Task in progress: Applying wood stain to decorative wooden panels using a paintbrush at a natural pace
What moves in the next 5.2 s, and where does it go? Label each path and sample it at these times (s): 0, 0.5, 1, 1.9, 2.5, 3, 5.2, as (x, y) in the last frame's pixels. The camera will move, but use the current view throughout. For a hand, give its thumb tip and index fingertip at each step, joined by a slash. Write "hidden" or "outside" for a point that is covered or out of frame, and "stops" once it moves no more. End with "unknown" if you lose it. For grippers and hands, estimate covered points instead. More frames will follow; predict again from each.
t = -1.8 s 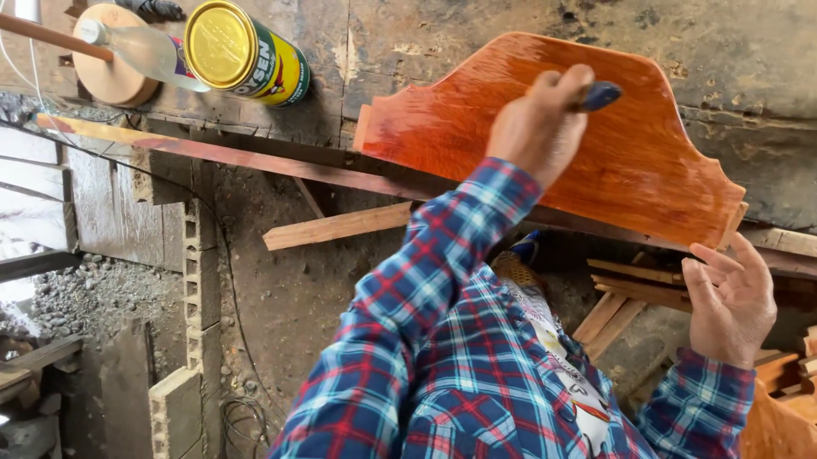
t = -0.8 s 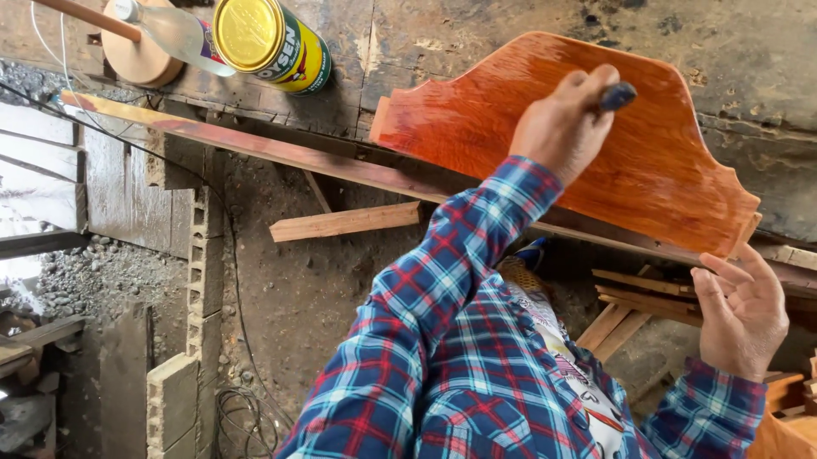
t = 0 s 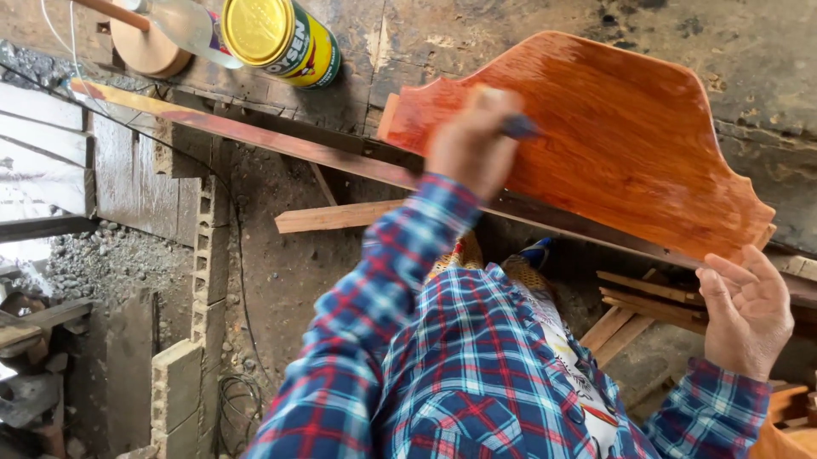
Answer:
paintbrush with yellow and dark blue handle: (508, 125) (413, 110) (566, 81) (682, 56) (483, 15) (726, 88) (808, 220)
left hand: (503, 103)/(486, 112) (425, 100)/(416, 108) (572, 66)/(561, 61) (694, 63)/(682, 62) (494, 11)/(489, 10) (722, 96)/(746, 62) outside/(811, 230)
right hand: (706, 268)/(748, 249) (704, 263)/(745, 243) (721, 282)/(766, 266) (754, 297)/(799, 284) (753, 291)/(800, 275) (756, 310)/(802, 296) (816, 319)/outside

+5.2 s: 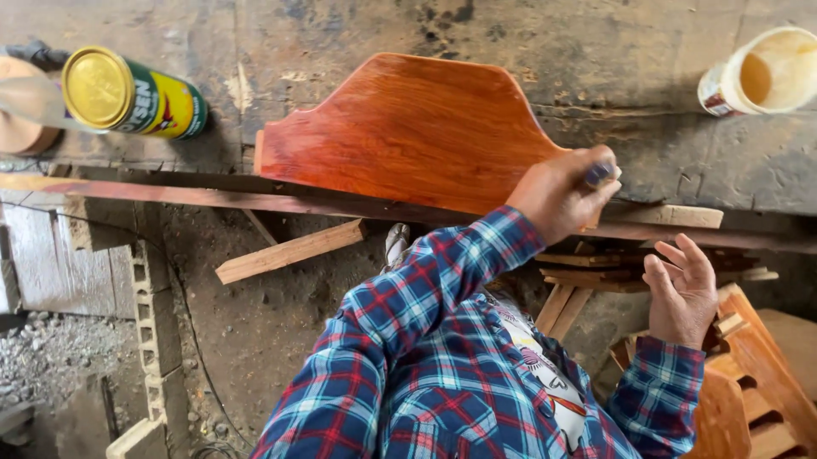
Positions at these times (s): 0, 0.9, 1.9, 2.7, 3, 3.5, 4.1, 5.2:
paintbrush with yellow and dark blue handle: (596, 176) (579, 182) (451, 228) (394, 179) (513, 176) (272, 144) (230, 166) (240, 135)
curved red-brown wooden panel: (428, 138) (428, 138) (418, 153) (415, 148) (414, 150) (425, 149) (429, 155) (432, 134)
left hand: (610, 190)/(599, 183) (594, 180)/(582, 185) (458, 229)/(449, 226) (402, 174)/(393, 172) (526, 172)/(517, 173) (262, 137)/(255, 140) (205, 181)/(221, 178) (213, 146)/(224, 149)
right hand: (652, 257)/(677, 239) (633, 235)/(634, 220) (611, 199)/(610, 197) (607, 204)/(606, 205) (604, 206)/(602, 209) (596, 212)/(593, 205) (602, 218)/(595, 205) (617, 202)/(610, 175)

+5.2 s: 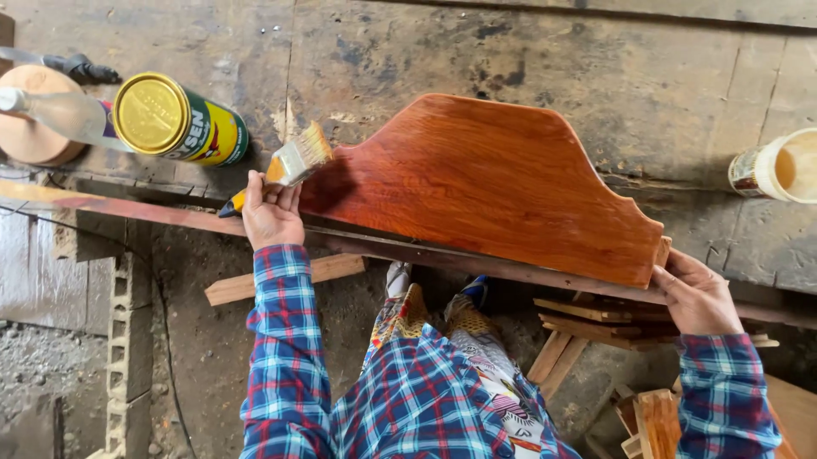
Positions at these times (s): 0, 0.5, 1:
paintbrush with yellow and dark blue handle: (281, 167) (281, 172) (248, 221)
curved red-brown wooden panel: (483, 189) (486, 194) (470, 230)
left hand: (252, 176)/(262, 180) (250, 175)/(261, 180) (255, 189)/(251, 201)
right hand: (654, 269)/(645, 242) (652, 278)/(643, 250) (619, 334)/(617, 303)

